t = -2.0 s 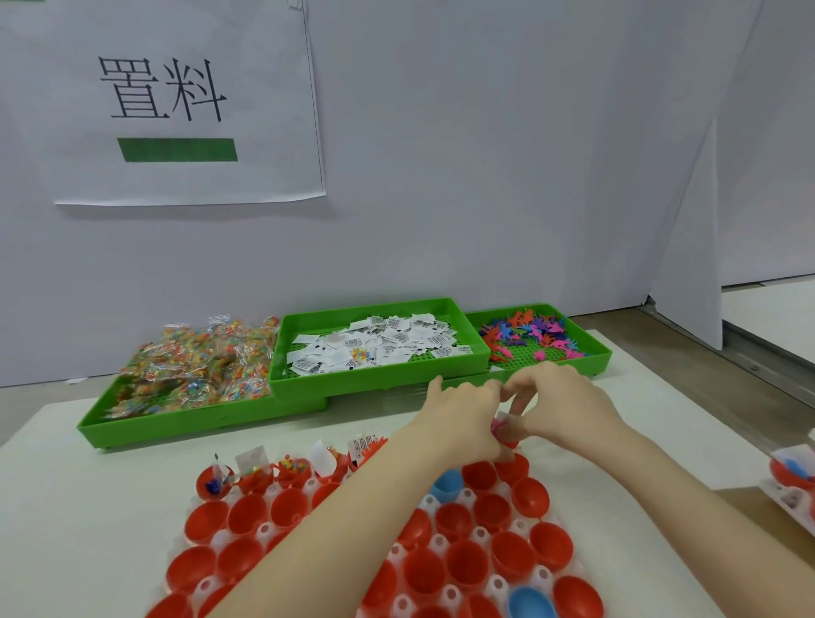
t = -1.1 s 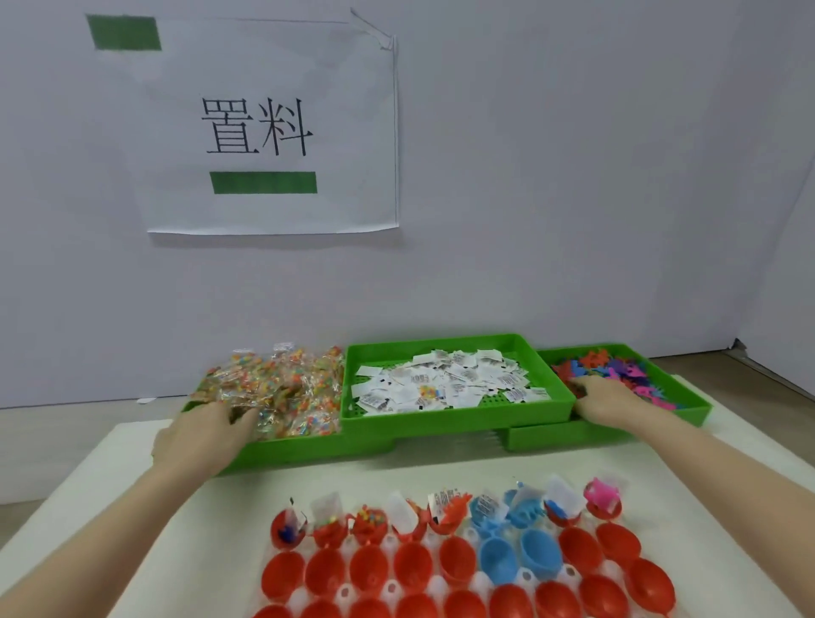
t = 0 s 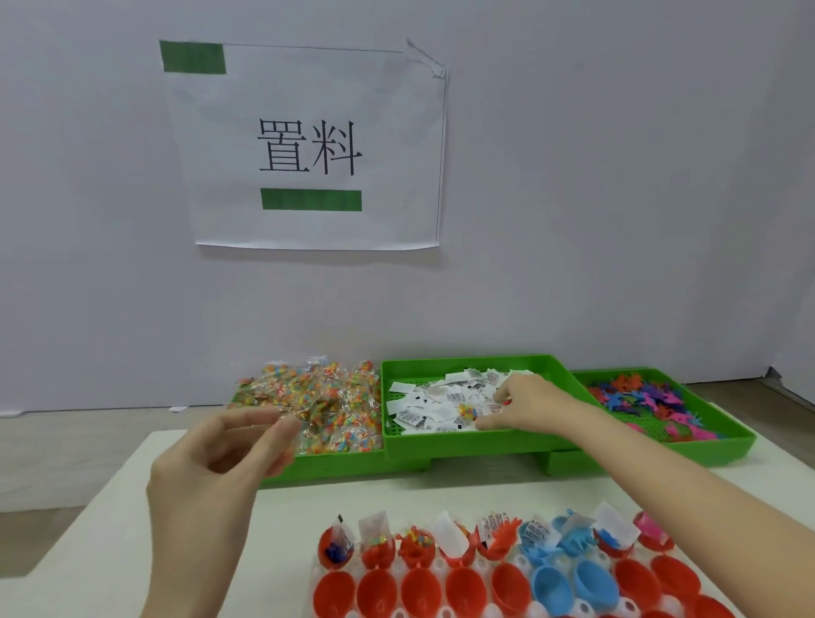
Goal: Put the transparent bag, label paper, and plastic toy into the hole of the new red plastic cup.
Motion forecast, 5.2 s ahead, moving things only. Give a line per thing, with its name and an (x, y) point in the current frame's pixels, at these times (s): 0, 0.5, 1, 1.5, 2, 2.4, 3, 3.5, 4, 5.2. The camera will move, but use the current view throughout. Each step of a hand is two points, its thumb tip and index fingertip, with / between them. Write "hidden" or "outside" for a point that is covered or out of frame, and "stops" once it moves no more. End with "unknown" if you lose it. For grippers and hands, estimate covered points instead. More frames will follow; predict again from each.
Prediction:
clear bag of colorful beads: (285, 422) (273, 452) (285, 471) (306, 468) (313, 472) (365, 478) (357, 582) (317, 574) (324, 543) outside
white paper label: hidden hidden hidden hidden (526, 383) (507, 384) (426, 441) (312, 521) (301, 524) outside
small red plastic toy: hidden hidden hidden hidden hidden (481, 373) (374, 523) (352, 532) (330, 540) hidden
left hand: (289, 412)/(277, 412) (275, 420)/(266, 418) (296, 427)/(292, 430) (310, 432)/(310, 432) (318, 442)/(321, 437) (368, 441)/(381, 445) (363, 516)/(390, 525) (323, 522)/(331, 513) (324, 528)/(327, 472) outside
right hand: (467, 423)/(512, 423) (471, 406)/(497, 402) (484, 380)/(491, 386) (516, 353)/(517, 359) (516, 376)/(513, 383) (494, 364)/(457, 379) (351, 546)/(318, 524) (300, 544)/(273, 501) (306, 510)/(293, 496) outside/(295, 577)

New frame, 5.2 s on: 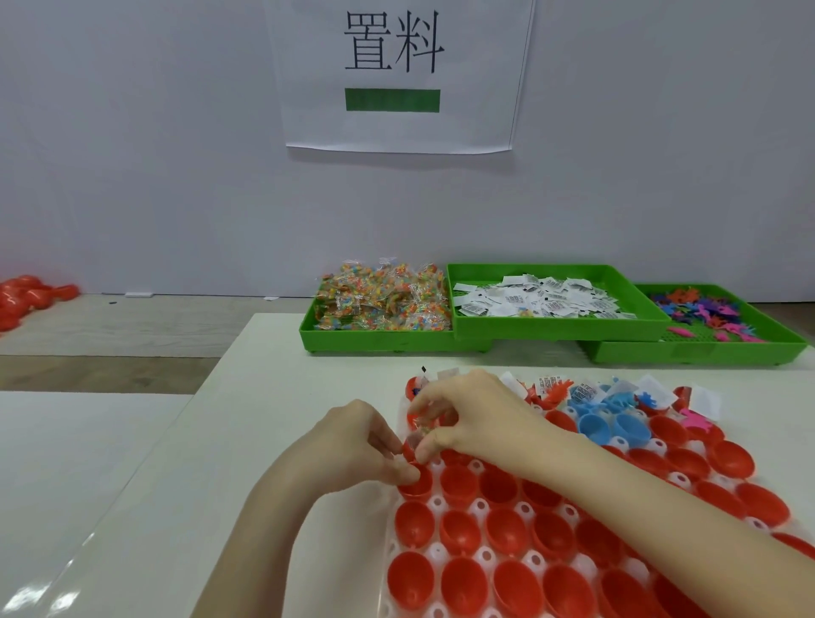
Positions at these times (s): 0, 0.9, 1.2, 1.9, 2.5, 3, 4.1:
clear bag of colorful beads: (414, 449) (426, 437) stops
clear bag of colorful beads: hidden hidden (350, 306) (344, 308) (387, 313) (459, 342) (480, 347)
white paper label: hidden hidden hidden hidden (560, 301) (519, 293) (477, 321)
small pink plastic toy: hidden (682, 332) hidden hidden hidden (548, 268) (542, 294)
left hand: (423, 468)/(408, 444) (367, 303)/(343, 310) (363, 299)/(341, 293) (362, 304)/(356, 301) (386, 298)/(391, 301) (453, 306)/(477, 323) (482, 337)/(492, 344)
right hand: (403, 451)/(393, 402) (677, 325)/(692, 322) (670, 339)/(671, 333) (591, 266)/(574, 280) (555, 288)/(566, 295) (511, 254)/(521, 293) (483, 296)/(477, 308)

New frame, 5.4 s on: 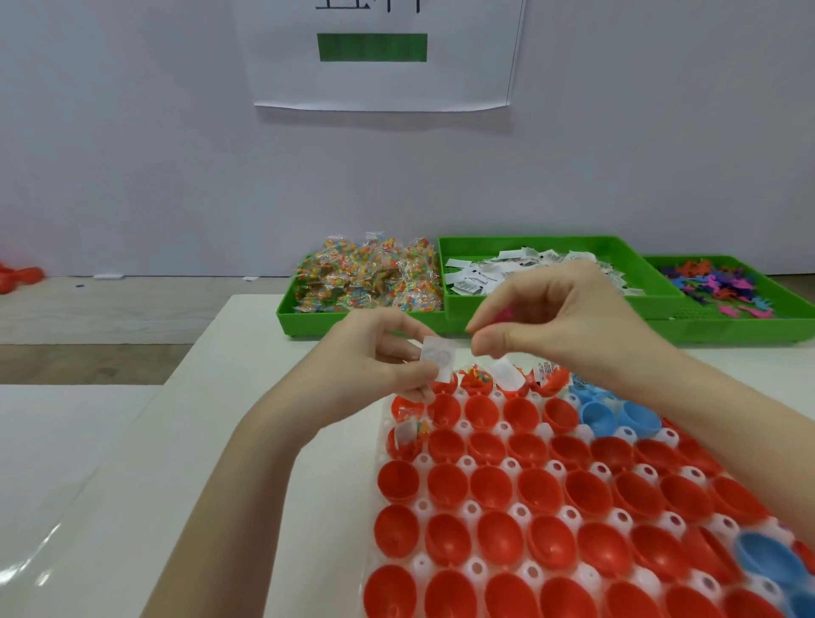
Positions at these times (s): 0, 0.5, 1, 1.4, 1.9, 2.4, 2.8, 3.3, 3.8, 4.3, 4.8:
clear bag of colorful beads: (429, 370) (436, 365) (443, 375) (440, 431) (438, 428) (441, 440) stops
white paper label: (437, 358) (444, 359) (445, 369) (445, 431) hidden hidden hidden hidden hidden hidden hidden
small pink plastic toy: (506, 315) (454, 348) (453, 381) (442, 437) (441, 443) (440, 451) stops
clear bag of colorful beads: hidden hidden hidden hidden hidden hidden hidden hidden hidden (355, 304) (315, 282)
left hand: (437, 369)/(442, 348) (457, 373)/(464, 352) (452, 398)/(436, 357) (429, 432)/(412, 420) (424, 435)/(407, 422) (424, 433)/(418, 437) (431, 410)/(427, 411) (368, 292)/(357, 292) (368, 296)/(360, 303) (355, 285)/(357, 293) (288, 259)/(303, 265)
right hand: (463, 352)/(463, 337) (439, 346)/(425, 317) (446, 379)/(449, 372) (431, 437)/(428, 435) (429, 437)/(433, 418) (434, 438)/(439, 411) (622, 308)/(633, 328) (687, 308)/(716, 288) (711, 292)/(706, 300) (706, 279)/(712, 296) (684, 320)/(708, 313)

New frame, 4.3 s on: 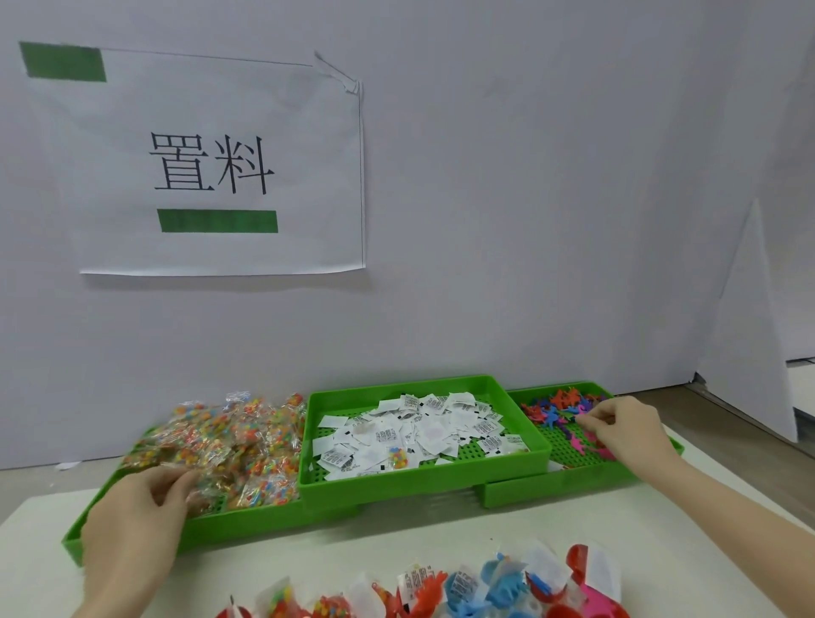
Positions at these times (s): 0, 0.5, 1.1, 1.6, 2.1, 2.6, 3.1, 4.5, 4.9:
clear bag of colorful beads: (195, 497) (121, 491) (120, 528) (140, 523) (173, 519) (213, 525) hidden outside outside
white paper label: hidden hidden hidden hidden (459, 417) (446, 405) outside outside outside
small pink plastic toy: hidden hidden hidden hidden hidden (489, 406) outside outside outside
left hand: (198, 472)/(201, 480) (82, 464)/(104, 471) (107, 486)/(139, 481) (138, 469)/(173, 470) (212, 495)/(197, 479) (220, 478)/(252, 489) outside/(341, 598) outside/(275, 521) outside/(261, 586)
right hand: (573, 415)/(582, 433) (565, 461)/(585, 449) (563, 400)/(541, 398) (422, 432)/(438, 428) (459, 410)/(462, 426) (445, 391)/(441, 406) outside outside outside

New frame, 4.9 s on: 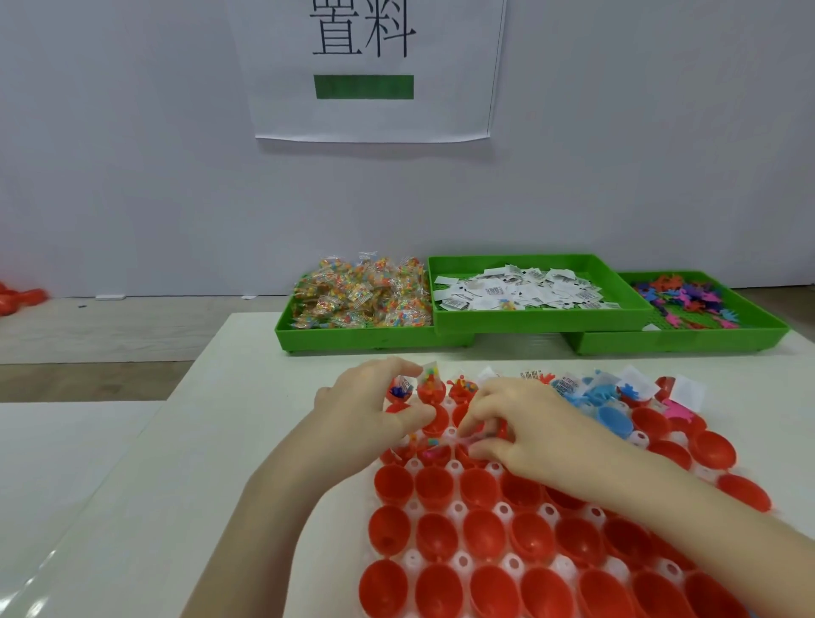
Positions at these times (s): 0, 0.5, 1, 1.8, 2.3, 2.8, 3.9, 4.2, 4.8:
clear bag of colorful beads: hidden hidden hidden (352, 292) (338, 305) (379, 283) (387, 291) (386, 292) (403, 300)
left hand: (434, 394)/(427, 355) (370, 321)/(379, 312) (364, 302)/(343, 306) (350, 294)/(351, 315) (377, 300)/(347, 327) (398, 302)/(371, 266) (406, 277)/(408, 263) (408, 278)/(406, 263) (421, 289)/(417, 274)
right hand: (455, 445)/(442, 431) (472, 453)/(446, 394) (641, 318)/(660, 291) (694, 293)/(684, 282) (541, 290)/(547, 283) (580, 243)/(576, 255) (568, 264)/(559, 268) (568, 257)/(560, 263) (547, 308)/(556, 307)

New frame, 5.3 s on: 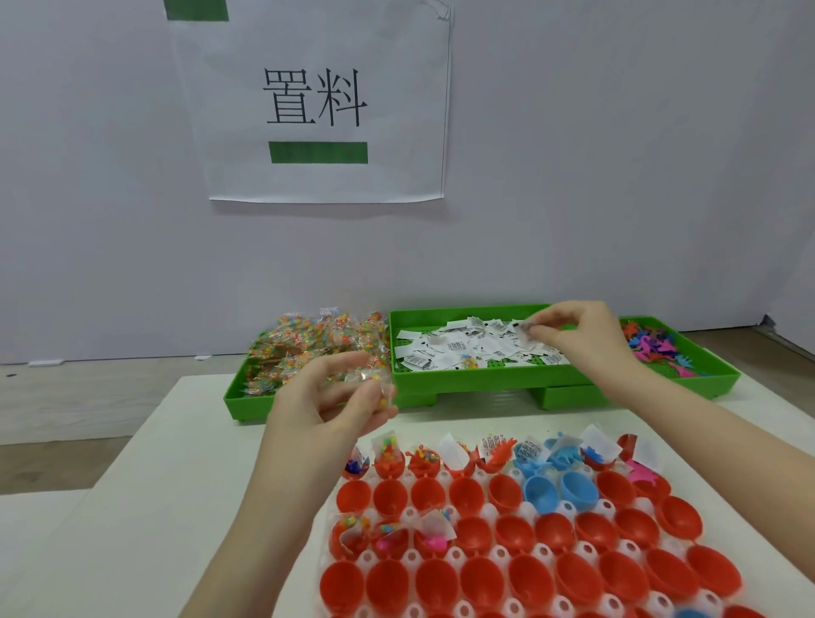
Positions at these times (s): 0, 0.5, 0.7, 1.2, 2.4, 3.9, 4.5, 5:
clear bag of colorful beads: (376, 390) (419, 403) (431, 404) (460, 407) (479, 440) (468, 535) stops
white barcode label: (528, 334) (416, 376) (394, 387) (436, 404) (481, 435) (468, 527) stops
small red plastic toy: hidden hidden (479, 397) (513, 404) (490, 447) (468, 547) stops
left hand: (383, 376)/(385, 352) (418, 379)/(436, 371) (434, 392)/(451, 386) (458, 398)/(465, 423) (470, 429)/(473, 391) (340, 352)/(338, 361) (335, 365)/(325, 368) (321, 347)/(305, 345)
right hand: (518, 326)/(514, 322) (401, 376)/(393, 373) (404, 385)/(394, 371) (501, 383)/(451, 361) (459, 464)/(463, 449) (634, 331)/(643, 329) (627, 360)/(636, 358) (635, 324)/(621, 324)

